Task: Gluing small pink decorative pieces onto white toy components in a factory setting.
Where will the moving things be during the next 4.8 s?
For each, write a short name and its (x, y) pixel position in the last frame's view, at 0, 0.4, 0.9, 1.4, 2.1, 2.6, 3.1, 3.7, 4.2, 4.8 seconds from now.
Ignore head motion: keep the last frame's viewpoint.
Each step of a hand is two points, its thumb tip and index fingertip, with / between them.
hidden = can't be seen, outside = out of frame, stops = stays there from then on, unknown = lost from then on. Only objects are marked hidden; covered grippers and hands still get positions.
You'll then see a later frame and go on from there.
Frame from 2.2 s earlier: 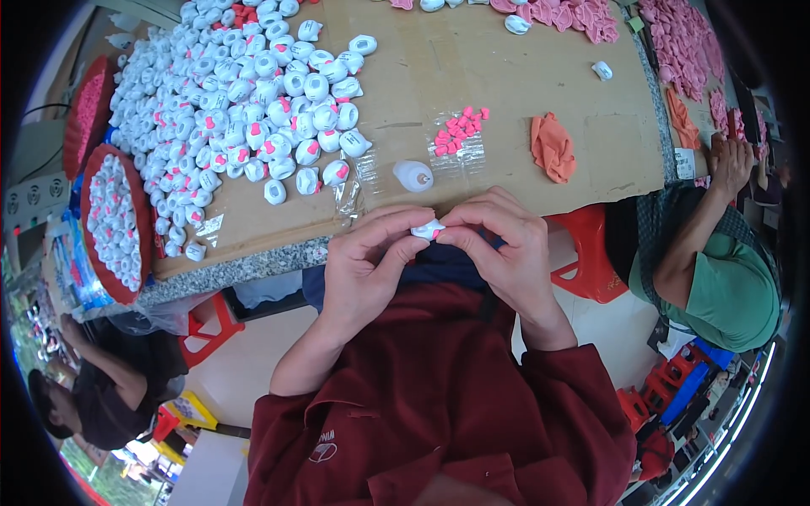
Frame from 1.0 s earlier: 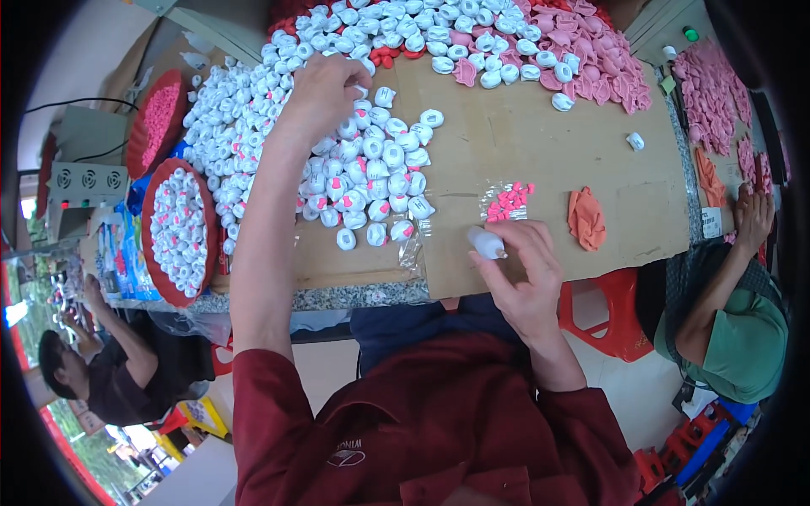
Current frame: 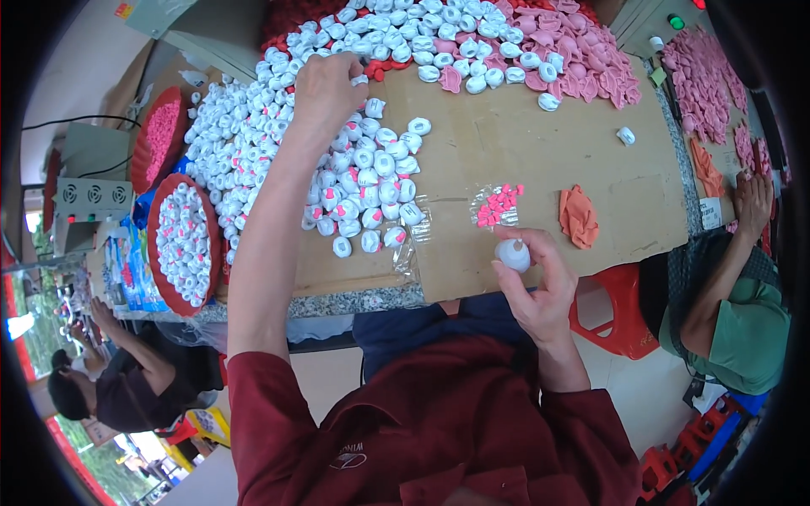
translucent glue bottle: (513, 254) (528, 265) (533, 290) (528, 285) (531, 282) (477, 244) (470, 241) stops
white toy component: (359, 80) (401, 156) (436, 254) (442, 253) (437, 252) (439, 283) (452, 285) (473, 282) (476, 287) (473, 279)
small pink decorative piece: hidden hidden hidden hidden hidden hidden (516, 187) (488, 278) (485, 289) (479, 285)
left hand: (361, 85)/(353, 74) (401, 159)/(401, 137) (431, 265)/(435, 232) (437, 265)/(442, 232) (431, 264)/(435, 232) (431, 294)/(436, 267) (443, 296)/(449, 267) (473, 297)/(468, 268) (470, 300)/(473, 274) (468, 292)/(472, 262)
right hand: (502, 262)/(513, 235) (510, 279)/(525, 241) (510, 305)/(521, 269) (510, 296)/(515, 263) (513, 294)/(520, 262) (479, 260)/(484, 230) (534, 188)/(530, 180) (503, 286)/(504, 276) (492, 290)/(499, 283) (489, 289)/(494, 278)

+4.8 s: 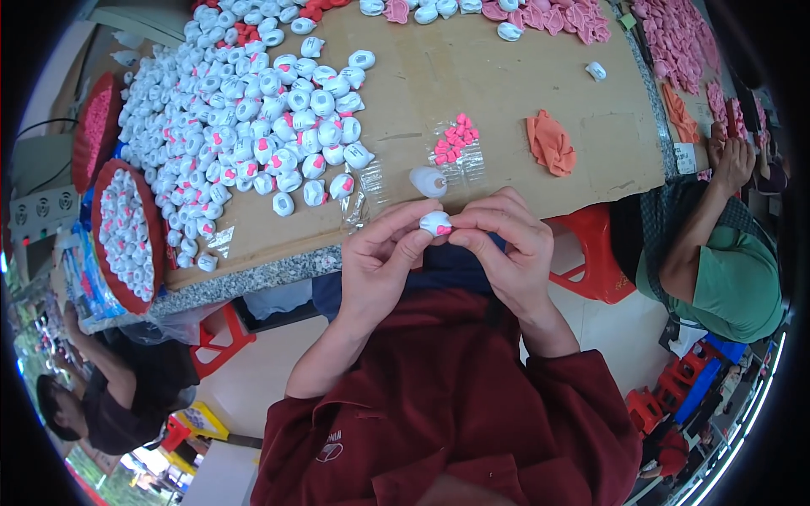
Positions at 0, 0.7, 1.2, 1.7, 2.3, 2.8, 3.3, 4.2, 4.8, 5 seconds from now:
translucent glue bottle: (428, 182) (428, 182) (443, 178) (514, 180) (504, 233) (499, 231) (499, 232) (428, 179) stops
white toy component: (435, 224) (415, 220) (379, 77) (378, 69) stops
white toy component: hidden hidden hidden (365, 11) (399, 206) (400, 205) (398, 204) (401, 230) (445, 246) (445, 250)
small pink decorative piece: (443, 230) (424, 227) (405, 146) (386, 74) stops
left hand: (431, 240)/(432, 205) (414, 232)/(410, 199) (381, 87)/(375, 68) (361, 14)/outside (405, 223)/(397, 189) (407, 223)/(399, 188) (405, 223)/(394, 189) (402, 247)/(393, 215) (432, 253)/(442, 222) (434, 253)/(446, 226)
right hand: (455, 234)/(460, 221) (449, 237)/(452, 226) (443, 193)/(452, 163) (495, 193)/(512, 158) (482, 247)/(487, 211) (480, 242)/(483, 207) (480, 245)/(484, 210) (481, 171)/(486, 148) (463, 253)/(460, 228) (464, 258)/(458, 236)

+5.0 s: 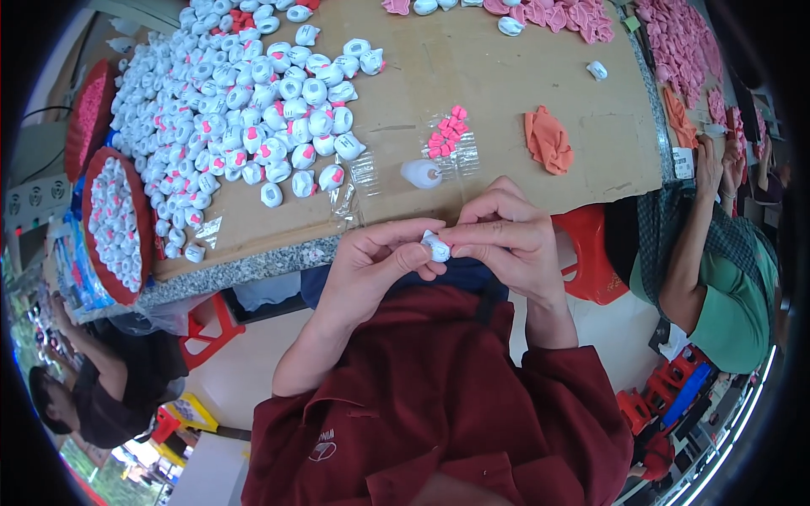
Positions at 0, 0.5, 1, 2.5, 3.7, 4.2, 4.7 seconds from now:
translucent glue bottle: (421, 173) (421, 173) (421, 173) (503, 221) (501, 228) (424, 180) (423, 176)
white toy component: (435, 247) (437, 240) (428, 233) (373, 92) stops
white toy component: hidden hidden hidden (397, 180) (394, 189) (382, 211) hidden
left hand: (424, 249)/(437, 222) (430, 253)/(439, 221) (428, 247)/(430, 220) (403, 197)/(389, 159) (397, 209)/(379, 159) (381, 229)/(375, 198) unknown
right hand: (455, 256)/(449, 232) (452, 243)/(458, 228) (446, 242)/(448, 228) (487, 238)/(500, 193) (483, 242)/(492, 205) (432, 197)/(438, 166) (478, 151)/(473, 135)

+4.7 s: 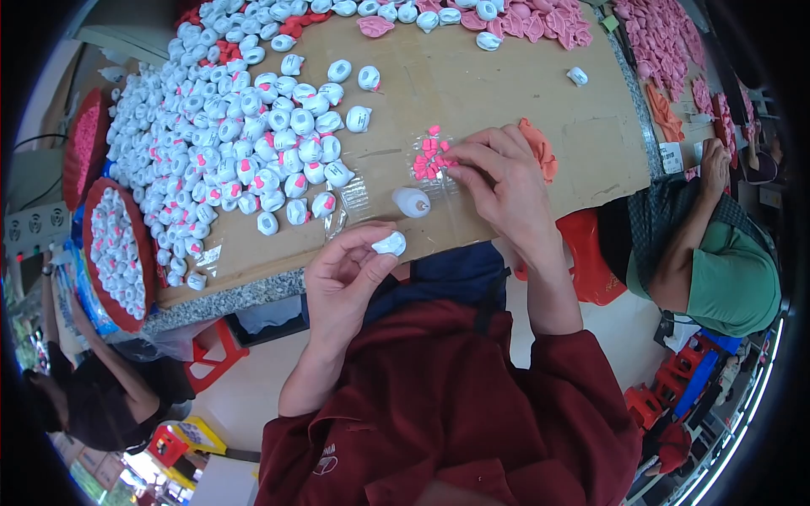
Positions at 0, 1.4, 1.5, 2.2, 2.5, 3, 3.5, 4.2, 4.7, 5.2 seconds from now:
translucent glue bottle: (410, 201) (410, 201) (410, 201) (410, 201) (433, 186) (470, 187) (471, 185) (478, 182) (470, 219) (483, 244)
white toy component: hidden (422, 251) (424, 254) (360, 155) (365, 145) stops
white toy component: hidden hidden hidden hidden hidden hidden hidden (396, 151) (381, 219) (370, 216)
small pink decorative piece: (448, 162) (430, 254) (430, 255) hidden hidden hidden hidden hidden hidden hidden
pink dome toy cap: hidden hidden hidden hidden hidden hidden (402, 34) (395, 50) stops
pink dome toy cap: hidden hidden hidden hidden hidden hidden (472, 50) (458, 62) stops
white toy component: hidden hidden hidden hidden hidden hidden (497, 78) (458, 142) stops
white toy component: hidden hidden hidden hidden hidden hidden (442, 76) (435, 118) stops
white toy component: hidden hidden hidden hidden hidden hidden (436, 95) (413, 128) stops
white toy component: hidden hidden hidden hidden hidden hidden (409, 63) (394, 88) stops
right hand: (464, 169)/(458, 154) (441, 256)/(443, 241) (440, 256)/(443, 240) (413, 216)/(426, 176) (428, 207)/(438, 170) (468, 203)/(474, 171) (468, 201)/(475, 170) (471, 196)/(482, 164) (460, 236)/(469, 187) (463, 264)/(469, 220)

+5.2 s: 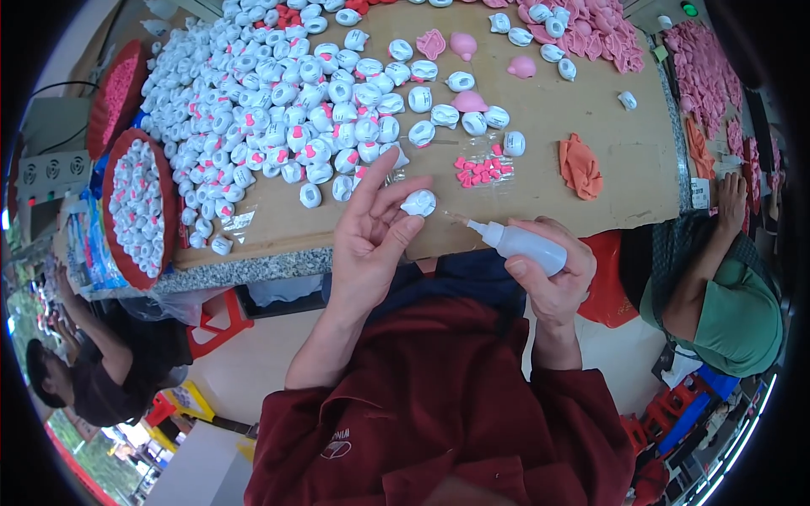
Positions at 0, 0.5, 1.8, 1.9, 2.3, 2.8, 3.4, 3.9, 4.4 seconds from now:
translucent glue bottle: (529, 247) (523, 246) (441, 192) (441, 192) (441, 192) (441, 192) (443, 191) (551, 218) (537, 257)
white toy component: (419, 202) (424, 204) (406, 236) (411, 239) (443, 238) (453, 250) hidden hidden hidden
white toy component: (444, 115) (444, 115) (444, 115) (444, 115) (444, 115) (444, 115) (444, 115) (439, 89) (422, 212)
small pink decorative piece: hidden hidden hidden hidden (494, 218) (465, 246) hidden hidden hidden
left hand: (421, 220)/(391, 155) (425, 221)/(392, 155) (404, 253)/(398, 224) (408, 254)/(403, 225) (432, 253)/(437, 220) (446, 260)/(455, 236) (390, 138)/(396, 107) (433, 114)/(438, 89) (407, 222)/(411, 189)
right hand: (506, 263)/(516, 222) (503, 258)/(511, 220) (470, 210)/(482, 177) (508, 195)/(515, 172) (505, 216)/(508, 207) (471, 249)/(477, 241) (448, 212)/(465, 175) (532, 233)/(551, 197) (503, 274)/(520, 234)

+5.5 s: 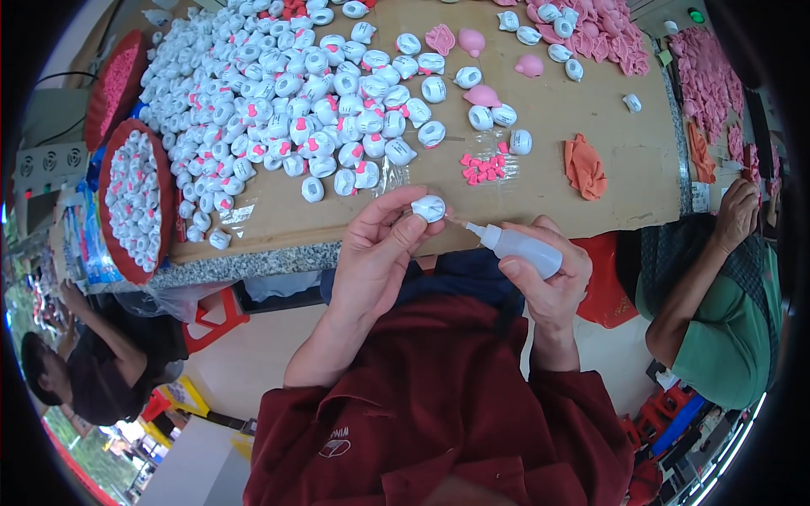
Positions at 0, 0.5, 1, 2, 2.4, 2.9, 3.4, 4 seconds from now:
translucent glue bottle: (525, 250) (515, 222) (439, 192) stops
white toy component: (429, 207) (415, 221) (411, 240) (448, 238) (448, 236) (456, 246) (445, 247) (406, 95)
left hand: (415, 220)/(420, 189) (404, 235)/(407, 205) (401, 251)/(402, 225) (439, 251)/(440, 220) (439, 247)/(439, 218) (450, 261)/(456, 234) (437, 255)/(445, 235) (393, 123)/(398, 101)
right hand: (501, 264)/(510, 224) (497, 233)/(509, 195) (501, 206)/(511, 185) (489, 246)/(492, 241) (493, 243)/(492, 229) (477, 249)/(483, 240) (458, 249)/(466, 243) (450, 213)/(468, 181)

